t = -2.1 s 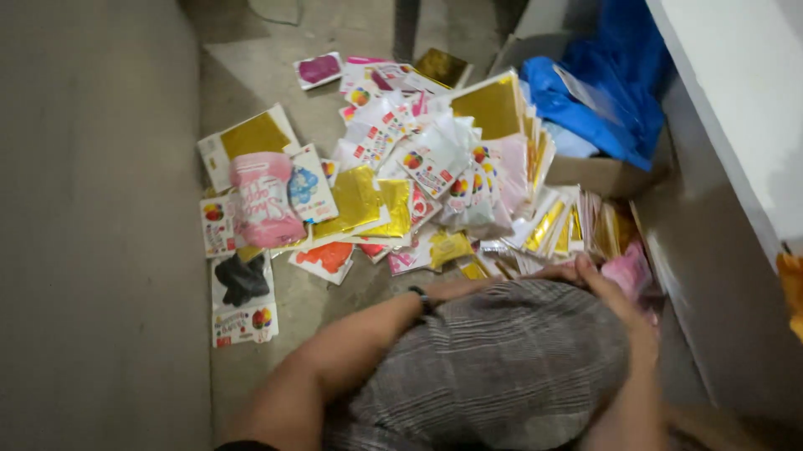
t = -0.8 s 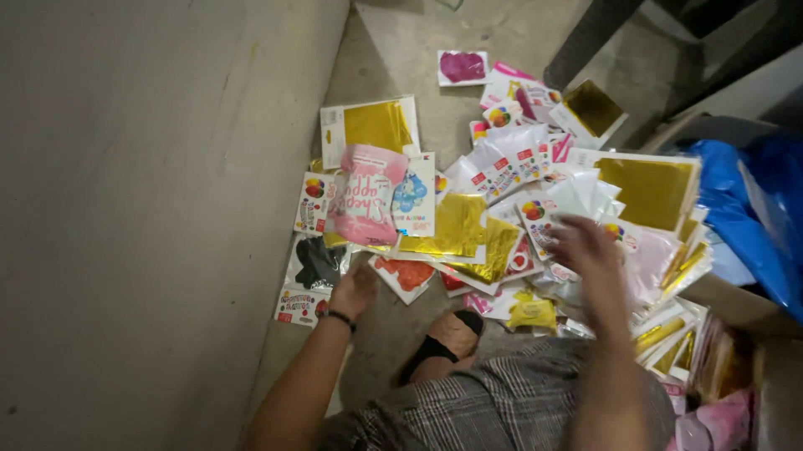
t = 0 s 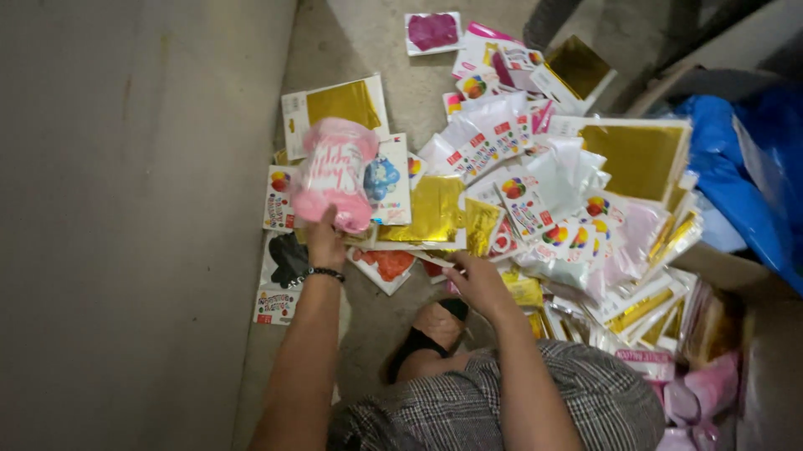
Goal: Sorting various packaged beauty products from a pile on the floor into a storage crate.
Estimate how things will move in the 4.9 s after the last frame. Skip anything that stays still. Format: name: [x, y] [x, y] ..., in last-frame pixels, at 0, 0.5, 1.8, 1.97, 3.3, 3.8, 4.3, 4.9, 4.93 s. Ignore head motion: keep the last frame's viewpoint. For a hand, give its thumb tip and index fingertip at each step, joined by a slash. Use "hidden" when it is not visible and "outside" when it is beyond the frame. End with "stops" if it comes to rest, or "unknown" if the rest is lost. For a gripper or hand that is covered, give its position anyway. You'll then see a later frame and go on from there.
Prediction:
pink Shepu Appu pouch: [335, 173] [743, 373] outside outside outside outside outside outside outside
left hand: [334, 206]/[338, 210] [520, 277]/[550, 268] outside outside outside outside outside outside outside
right hand: [447, 272]/[452, 262] [597, 356]/[671, 292] outside outside outside outside outside outside outside

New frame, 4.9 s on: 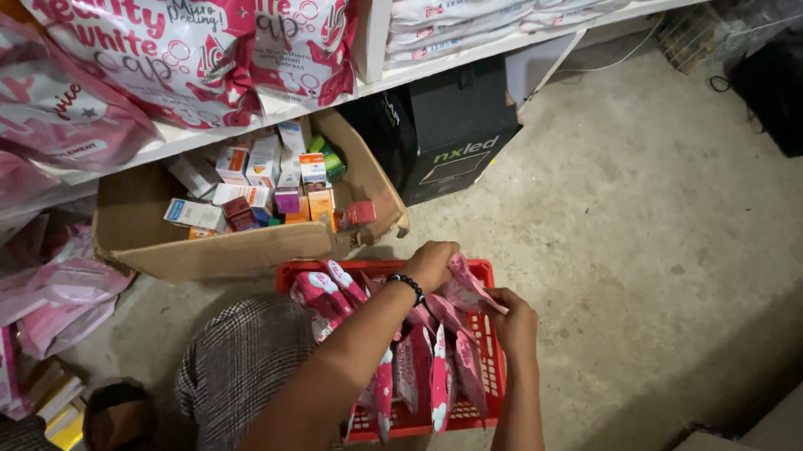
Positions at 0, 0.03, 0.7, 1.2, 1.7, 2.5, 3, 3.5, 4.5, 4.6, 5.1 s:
left hand: [446, 266]/[453, 257] [445, 264]/[453, 257] [446, 253]/[450, 253] [445, 265]/[447, 265] [446, 264]/[447, 259] [417, 278]/[415, 265] [212, 430]/[212, 420] outside/[198, 440] outside outside outside
right hand: [486, 303]/[488, 290] [486, 302]/[488, 290] [484, 295]/[486, 284] [487, 308]/[484, 292] [486, 298]/[483, 283] [479, 298]/[480, 288] [435, 371]/[441, 354] outside/[179, 442] outside outside outside

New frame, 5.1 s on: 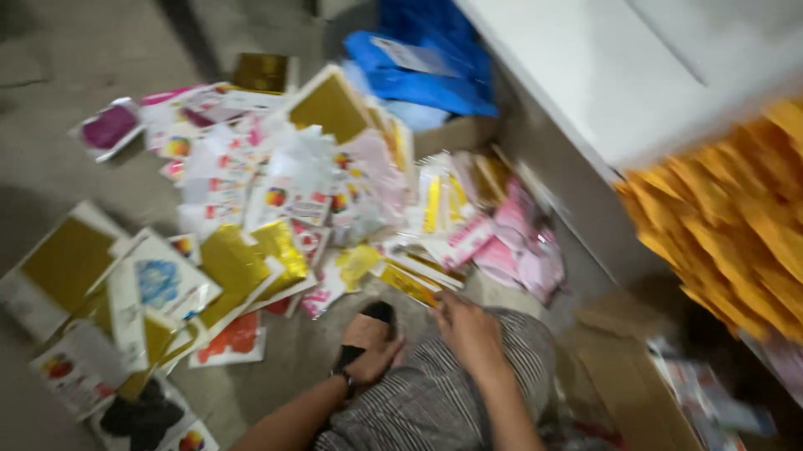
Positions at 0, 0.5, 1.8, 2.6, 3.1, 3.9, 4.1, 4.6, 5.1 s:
pink Shepu Appu pouch: [512, 215] [512, 215] [505, 248] [548, 360] outside outside outside outside outside
left hand: [403, 341]/[402, 347] [375, 358]/[374, 354] [488, 241]/[486, 242] [548, 400]/[541, 344] outside outside outside outside outside
right hand: [433, 311]/[439, 298] [416, 308]/[421, 299] [500, 283]/[512, 272] [567, 411]/[554, 387] outside outside outside outside outside

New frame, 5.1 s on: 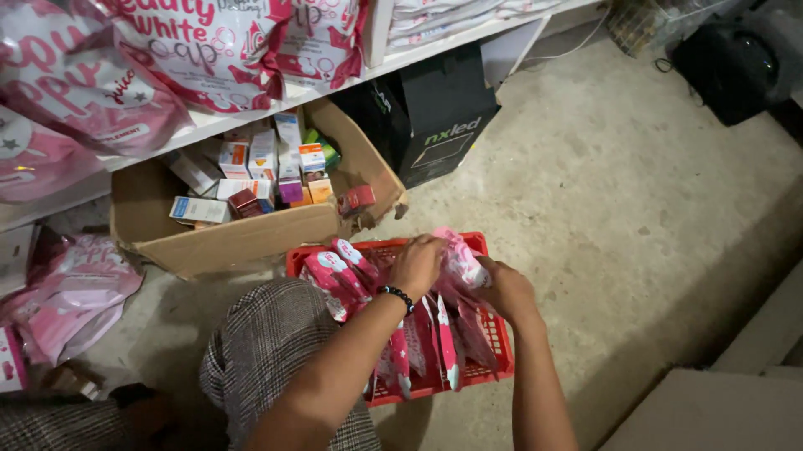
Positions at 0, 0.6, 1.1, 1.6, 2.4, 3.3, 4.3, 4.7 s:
pink Shepu Appu pouch: [459, 261] [465, 252] [477, 255] hidden hidden hidden hidden hidden
pink Shepu Appu pouch: [78, 291] [78, 291] [78, 291] [78, 291] [78, 291] [105, 306] [111, 404] outside
left hand: [438, 254]/[445, 247] [438, 266]/[445, 239] [375, 301]/[370, 266] [159, 393]/[139, 367] [73, 416]/[57, 416] [46, 323]/[76, 325] outside outside
right hand: [475, 294]/[477, 257] [475, 288]/[480, 255] [465, 294]/[472, 277] [222, 361]/[229, 353] [142, 374]/[121, 349] [151, 339]/[147, 320] [113, 370]/[113, 380] outside

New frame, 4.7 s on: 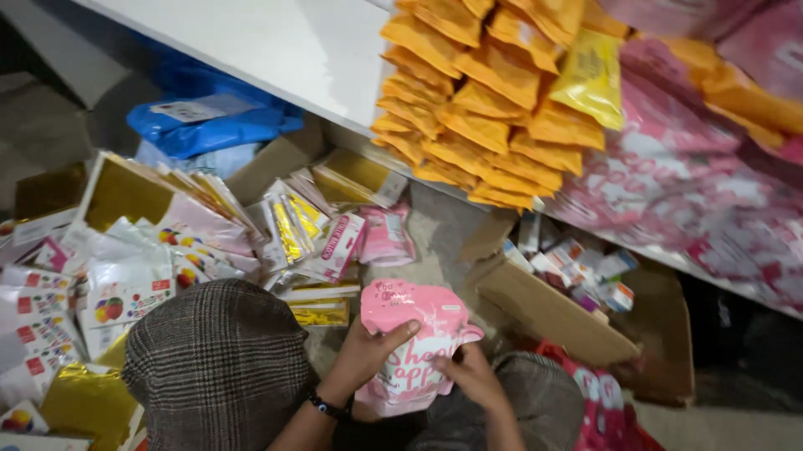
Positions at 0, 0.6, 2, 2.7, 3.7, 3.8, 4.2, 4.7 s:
pink Shepu Appu pouch: [412, 347] [409, 370] [416, 343] [622, 427] outside outside outside outside
left hand: [414, 325]/[413, 308] [412, 336]/[416, 327] [431, 353]/[427, 324] outside/[638, 432] outside outside outside outside
right hand: [432, 363]/[435, 335] [436, 352]/[433, 341] [443, 392]/[453, 346] outside outside outside outside outside

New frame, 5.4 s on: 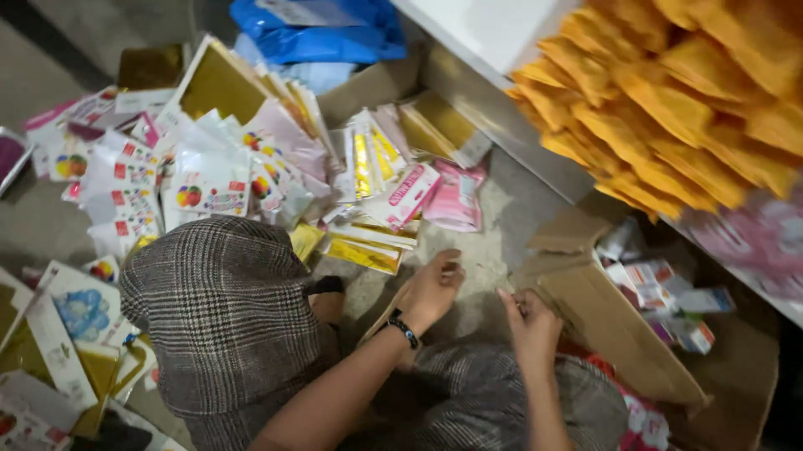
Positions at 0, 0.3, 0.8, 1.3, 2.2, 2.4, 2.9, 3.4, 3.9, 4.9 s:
pink Shepu Appu pouch: [454, 195] [454, 195] [454, 195] [454, 195] [461, 231] [470, 243] [488, 265] [507, 302] [512, 303] [495, 317]
left hand: [463, 272]/[459, 254] [416, 240]/[410, 233] [418, 214]/[421, 214] [422, 226]/[421, 224] [433, 242]/[432, 245] [449, 262]/[451, 261] [464, 304]/[458, 280] [481, 357]/[488, 330] [481, 361]/[491, 335] [487, 364]/[491, 339]
right hand: [506, 295]/[510, 299] [470, 271]/[474, 275] [468, 256]/[473, 241] [470, 235]/[473, 226] [476, 264]/[476, 263] [480, 256]/[482, 259] [492, 294]/[486, 285] [502, 361]/[513, 330] [500, 367]/[513, 336] [507, 366]/[513, 342]

